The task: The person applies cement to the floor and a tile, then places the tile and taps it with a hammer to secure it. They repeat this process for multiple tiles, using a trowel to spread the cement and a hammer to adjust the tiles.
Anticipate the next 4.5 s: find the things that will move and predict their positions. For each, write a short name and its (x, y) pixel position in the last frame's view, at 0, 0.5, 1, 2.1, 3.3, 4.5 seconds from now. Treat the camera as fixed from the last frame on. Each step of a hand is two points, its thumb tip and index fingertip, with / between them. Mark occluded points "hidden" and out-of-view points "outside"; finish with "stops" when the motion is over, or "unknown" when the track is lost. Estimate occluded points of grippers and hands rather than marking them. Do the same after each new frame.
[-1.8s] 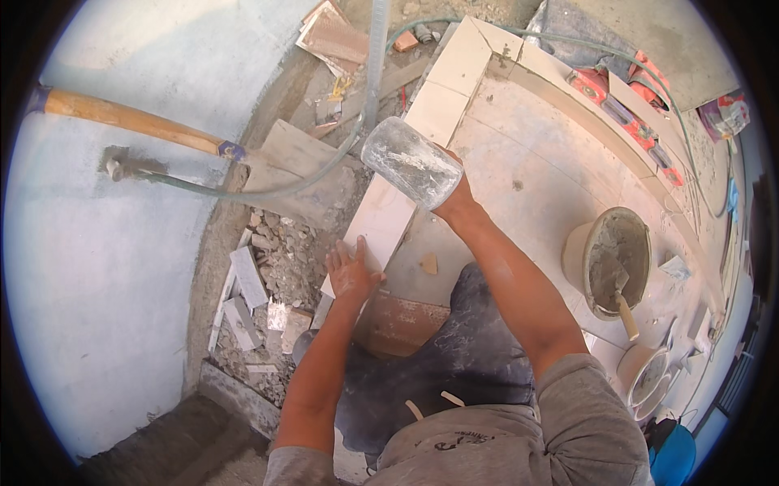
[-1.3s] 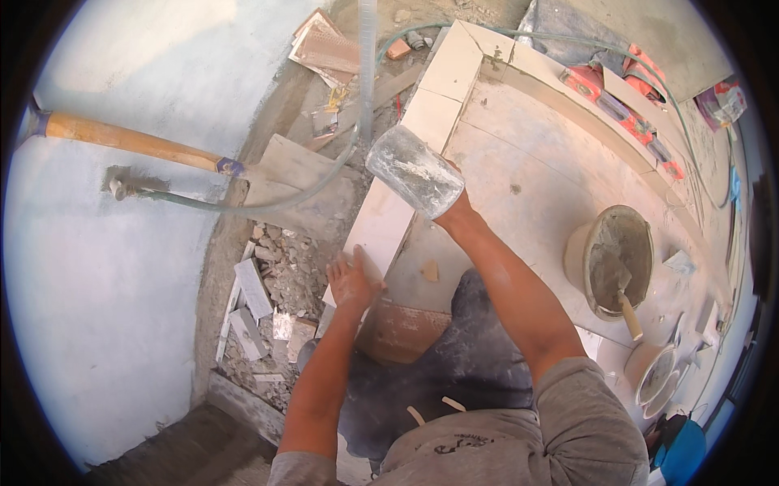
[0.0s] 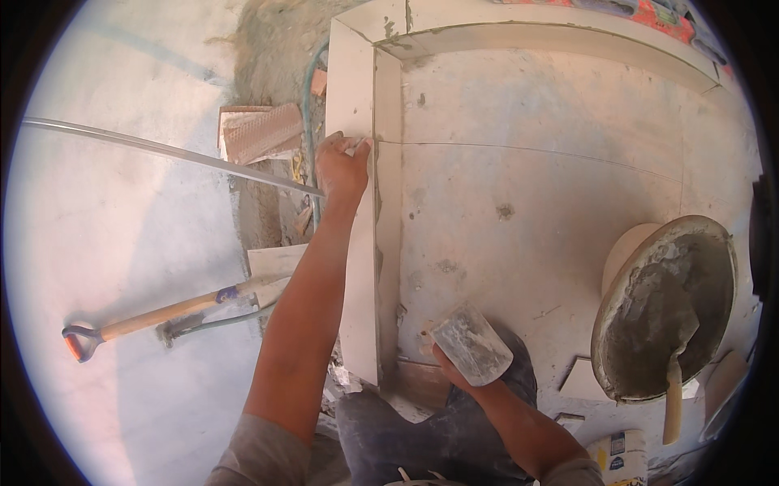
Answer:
rubber mallet with wooden handle: (469, 345) (472, 343) (476, 346) (492, 338) (334, 380) (389, 426)
left hand: (368, 143)/(356, 141) (371, 139)/(364, 142) (373, 141)/(368, 147) (392, 365)/(370, 358) (389, 366)/(390, 370) (425, 374)/(438, 377)
right hand: (435, 343)/(435, 334) (438, 342)/(439, 335) (442, 339)/(445, 336) (459, 335)/(466, 335) (326, 384)/(334, 369) (380, 417)/(396, 406)

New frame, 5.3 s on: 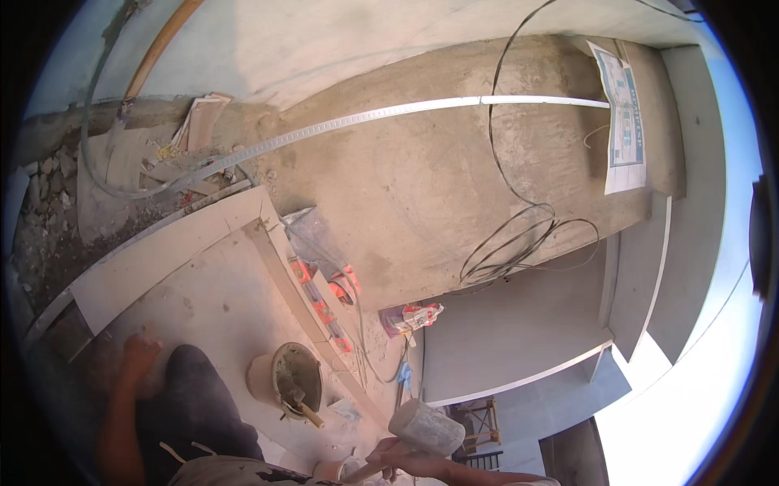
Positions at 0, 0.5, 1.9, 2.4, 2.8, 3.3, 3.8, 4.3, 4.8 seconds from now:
rubber mallet with wooden handle: (416, 435) (243, 334) (184, 272) (167, 273) (175, 283) (156, 283) (158, 289) (273, 329) (229, 408)
left hand: (158, 342)/(149, 344) (131, 316)/(129, 327) (54, 310)/(47, 316) (60, 335)/(48, 328) (94, 329)/(85, 323) (97, 331)/(88, 325) (93, 332)/(83, 324) (46, 311)/(33, 294) (31, 296)/(21, 274)
right hand: (371, 451)/(371, 454) (205, 318)/(204, 319) (150, 270)/(151, 276) (137, 271)/(139, 276) (140, 286)/(145, 287) (124, 291)/(127, 295) (133, 297)/(132, 280) (245, 324)/(246, 328) (206, 412)/(214, 416)

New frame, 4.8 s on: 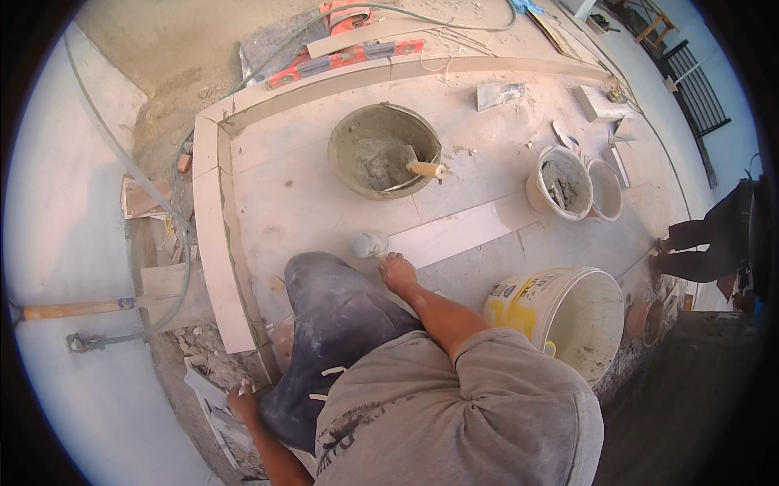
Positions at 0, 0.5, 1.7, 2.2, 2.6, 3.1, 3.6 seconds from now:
rubber mallet with wooden handle: (374, 248) (359, 265) stops
white-backed sponge float: hidden hidden (499, 270) (556, 324) (603, 337) (329, 215) (244, 168)
left hand: (246, 382)/(237, 386) (253, 378)/(244, 379) (260, 378)/(249, 378) (262, 369)/(246, 367) (274, 373)/(259, 369) (286, 386)/(252, 372) (296, 400)/(258, 386)
right hand: (374, 267)/(387, 259) (402, 283)/(408, 279) (508, 260)/(498, 252) (555, 311)/(558, 309) (620, 315)/(623, 316) (327, 201)/(324, 205) (243, 161)/(242, 165)

